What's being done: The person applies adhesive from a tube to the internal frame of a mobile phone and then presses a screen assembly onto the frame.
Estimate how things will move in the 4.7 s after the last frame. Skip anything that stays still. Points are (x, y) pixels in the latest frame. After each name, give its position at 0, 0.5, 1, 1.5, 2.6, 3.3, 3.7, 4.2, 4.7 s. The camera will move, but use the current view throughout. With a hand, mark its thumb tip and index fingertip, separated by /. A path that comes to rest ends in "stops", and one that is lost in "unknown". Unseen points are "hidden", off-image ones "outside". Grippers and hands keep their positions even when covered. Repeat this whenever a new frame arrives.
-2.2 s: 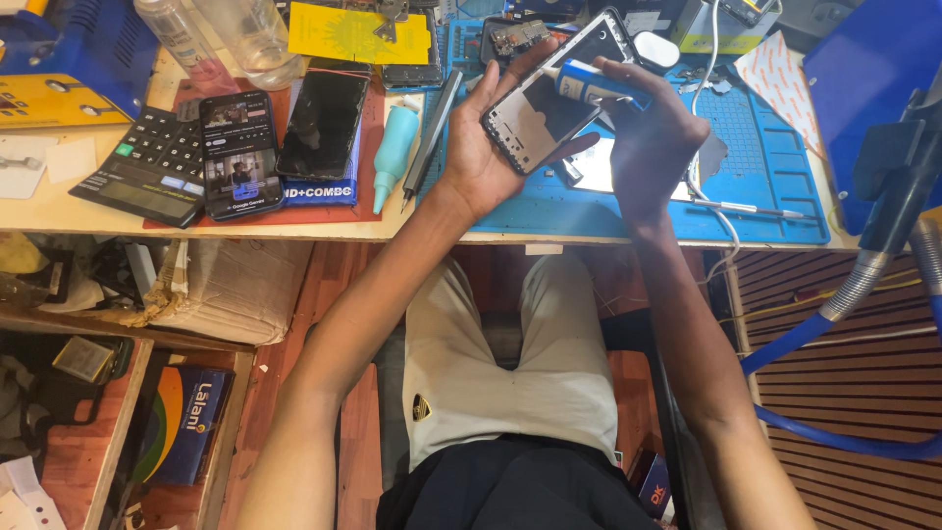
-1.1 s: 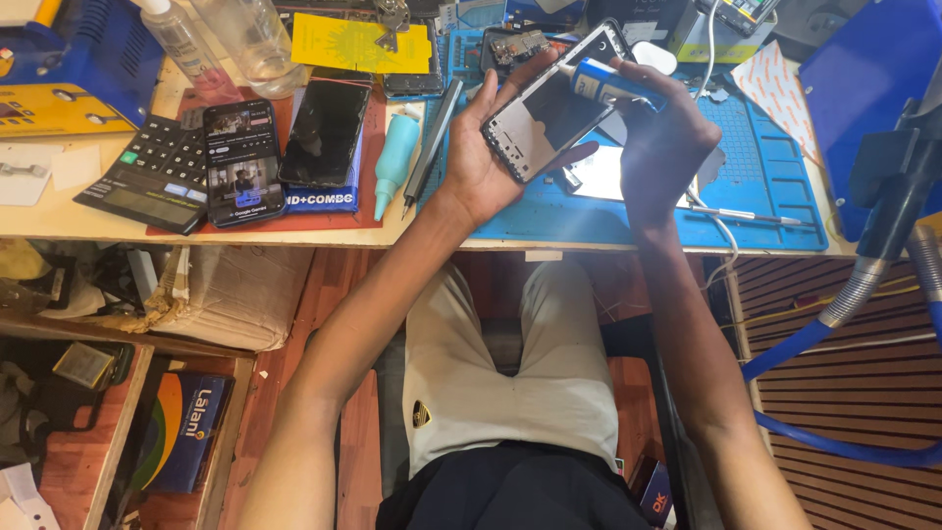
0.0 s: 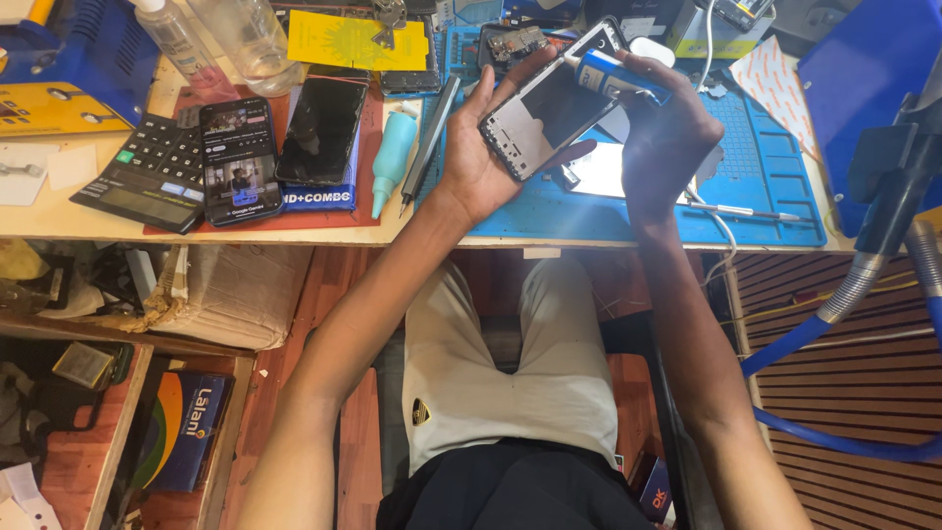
blue and white adhesive tube: (614, 77) (622, 72) (629, 70) (631, 67) (639, 65) (654, 59) stops
right hand: (619, 87)/(635, 57) (627, 81)/(645, 52) (633, 78)/(649, 48) (635, 79)/(650, 44) (642, 76)/(660, 44) (656, 69)/(675, 37) (660, 70)/(681, 36) stops

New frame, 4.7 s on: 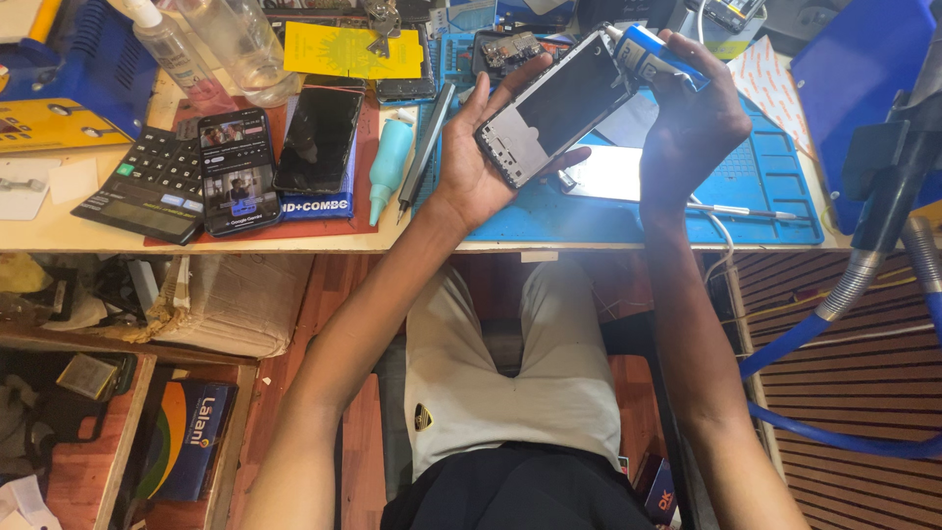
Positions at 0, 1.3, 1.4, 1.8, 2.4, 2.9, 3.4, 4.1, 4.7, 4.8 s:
phone internal frame: (552, 109) (532, 94) (527, 107) (523, 142) (546, 168) (545, 164) stops
blue and white adhesive tube: (652, 59) (644, 57) (642, 58) (605, 82) (563, 112) (548, 125) (550, 123) (555, 115) stops
left hand: (480, 71)/(542, 57) (481, 80)/(555, 68) (473, 71)/(559, 73) (480, 75)/(542, 70) (469, 74)/(520, 54) (460, 73)/(520, 54) stops
right hand: (656, 69)/(677, 35) (661, 71)/(672, 42) (659, 68)/(664, 40) (619, 86)/(626, 56) (569, 120)/(573, 82) (554, 128)/(557, 96) (559, 123)/(560, 91) (560, 123)/(566, 92) stops

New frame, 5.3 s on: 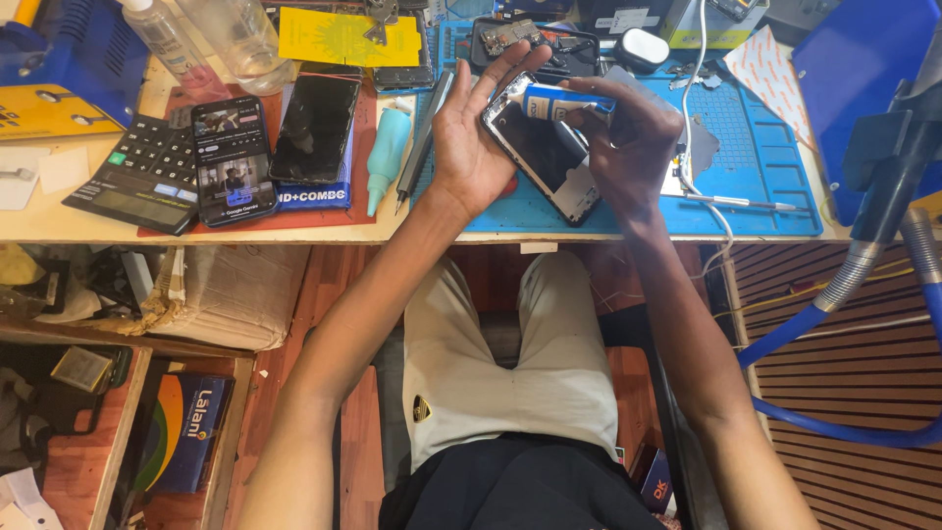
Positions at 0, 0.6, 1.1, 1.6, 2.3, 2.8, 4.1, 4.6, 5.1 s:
phone internal frame: (545, 153) (544, 148) (545, 149) (546, 149) (547, 151) (548, 144) (543, 133) (581, 95) (555, 68)
blue and white adhesive tube: (562, 105) (575, 98) (604, 69) (573, 100) (576, 98) (606, 69) (572, 159) stops
left hand: (456, 59)/(523, 44) (458, 59)/(526, 43) (460, 61)/(525, 48) (460, 61)/(528, 48) (462, 59)/(530, 47) (464, 58)/(527, 46) (472, 9)/(554, 34) (500, 0)/(595, 18) (500, 15)/(575, 23)
right hand: (569, 111)/(576, 81) (579, 104)/(588, 73) (618, 79)/(627, 50) (579, 104)/(590, 72) (582, 103)/(592, 68) (621, 83)/(656, 32) (622, 70)/(605, 68) (658, 60)/(602, 71) (742, 67)/(677, 59)

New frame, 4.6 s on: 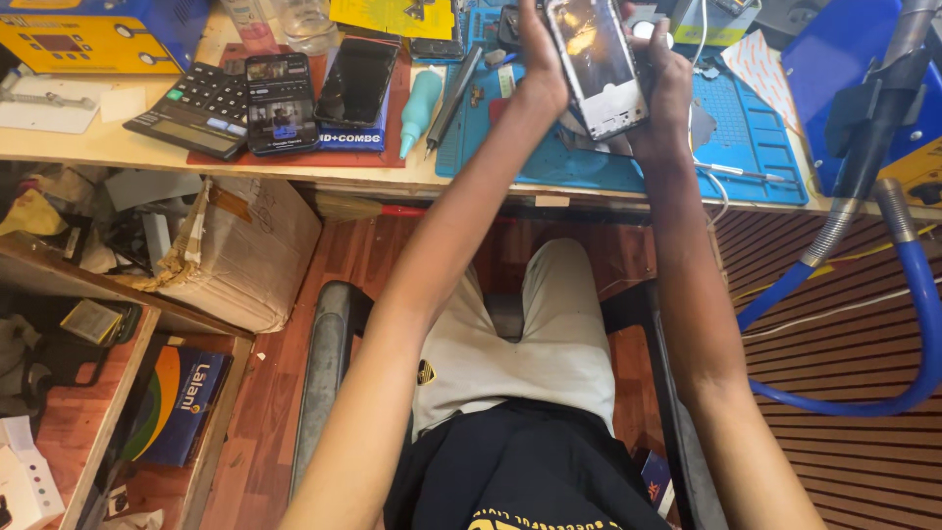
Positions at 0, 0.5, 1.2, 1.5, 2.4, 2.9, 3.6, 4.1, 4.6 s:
phone internal frame: (596, 62) (574, 38) (537, 64) (533, 65) (226, 30) (213, 52) (453, 20) (557, 31) (547, 45)
left hand: outside outside outside outside/(560, 6) outside/(252, 16) (114, 26)/(189, 38) outside outside outside
right hand: (666, 27)/(616, 40) (737, 36)/(681, 33) (724, 27)/(667, 42) (739, 27)/(681, 33) (320, 41)/(311, 41) (282, 40)/(271, 36) outside outside (655, 64)/(666, 21)

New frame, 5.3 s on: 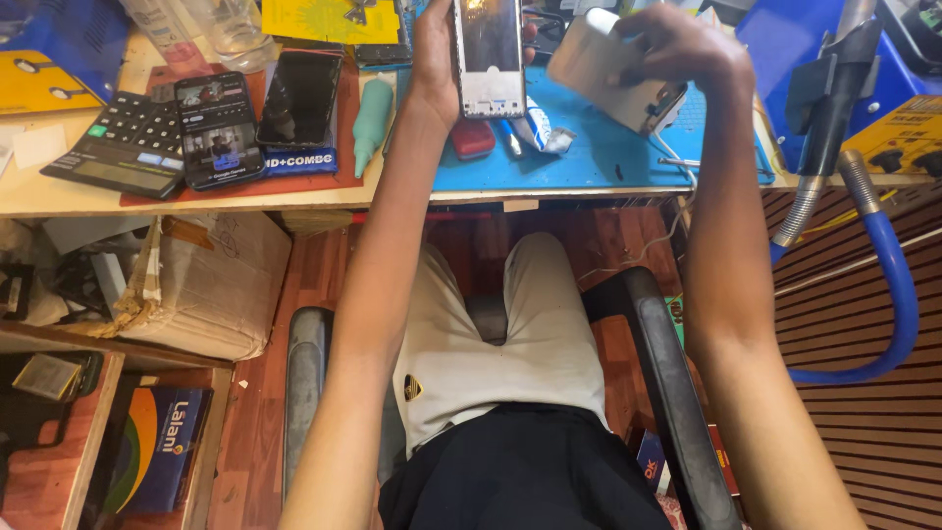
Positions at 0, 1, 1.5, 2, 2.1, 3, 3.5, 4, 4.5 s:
phone screen assembly: (615, 77) (552, 43) (555, 45) (560, 45) (558, 47) (581, 16) (568, 41) (562, 45) (559, 47)
left hand: outside outside/(490, 2) outside/(493, 3) outside outside outside outside outside outside/(512, 6)
right hand: (610, 84)/(613, 37) (551, 38)/(564, 11) (567, 19)/(576, 13) outside/(593, 4) (595, 0)/(599, 6) (555, 39)/outside (576, 19)/outside (564, 30)/outside outside/(610, 1)

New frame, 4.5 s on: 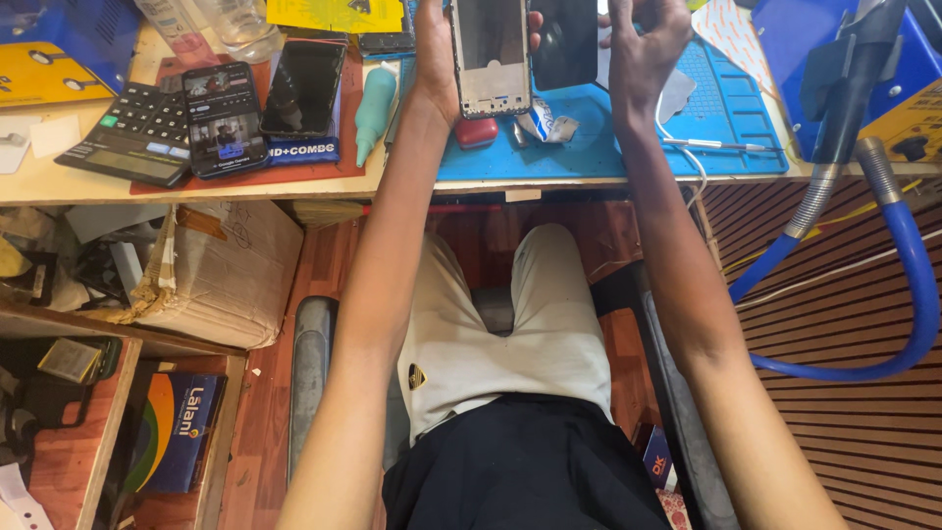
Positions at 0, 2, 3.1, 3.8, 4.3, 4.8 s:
phone internal frame: (492, 49) hidden (504, 41) (508, 46) (513, 50) (519, 53)
phone screen assembly: (565, 38) (549, 37) (566, 27) (581, 28) (591, 37) (531, 45)
right hand: outside (545, 51)/outside (593, 8)/outside (586, 41)/outside outside (557, 37)/(573, 4)

